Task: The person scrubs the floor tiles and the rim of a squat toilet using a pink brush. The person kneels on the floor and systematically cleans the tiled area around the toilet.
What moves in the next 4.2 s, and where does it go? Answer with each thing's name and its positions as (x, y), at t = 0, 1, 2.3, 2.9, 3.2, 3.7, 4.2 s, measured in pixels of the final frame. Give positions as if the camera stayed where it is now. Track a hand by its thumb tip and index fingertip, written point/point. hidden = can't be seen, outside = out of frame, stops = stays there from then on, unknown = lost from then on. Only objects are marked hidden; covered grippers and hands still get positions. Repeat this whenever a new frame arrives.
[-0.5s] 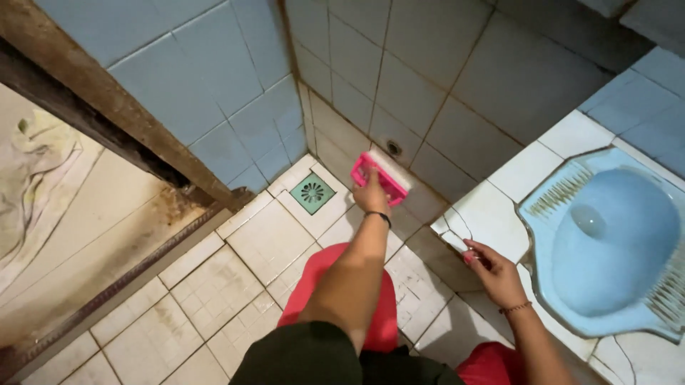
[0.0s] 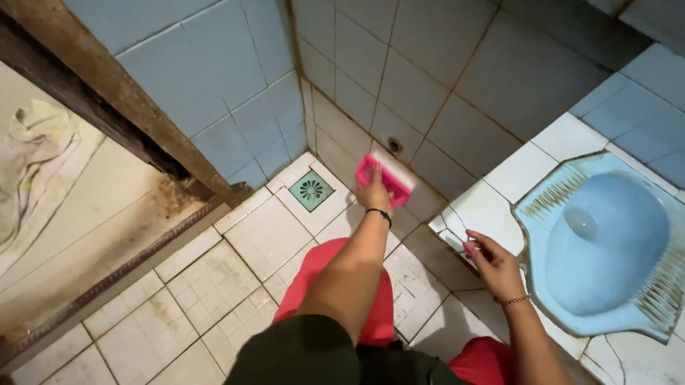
pink scrub brush: (385, 178) (416, 202) (383, 176) (390, 203) (388, 194) (384, 171) (352, 151)
left hand: (383, 167)/(373, 173) (404, 188)/(400, 197) (377, 165)/(366, 172) (384, 178)/(368, 190) (377, 179)/(366, 191) (376, 157)/(369, 167) (346, 138)/(342, 146)

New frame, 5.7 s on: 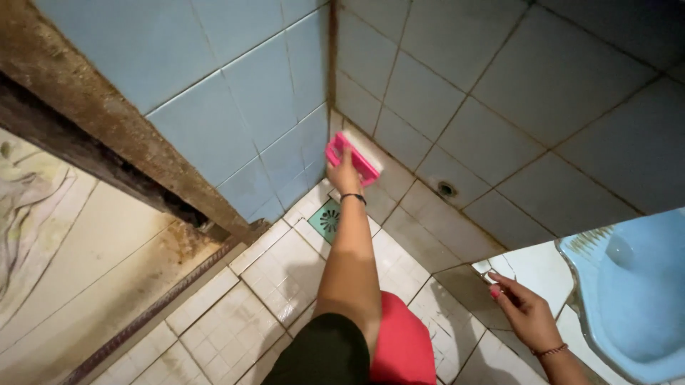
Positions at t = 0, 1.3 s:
pink scrub brush: (354, 159) (369, 164)
left hand: (347, 148)/(337, 153) (357, 150)/(355, 159)

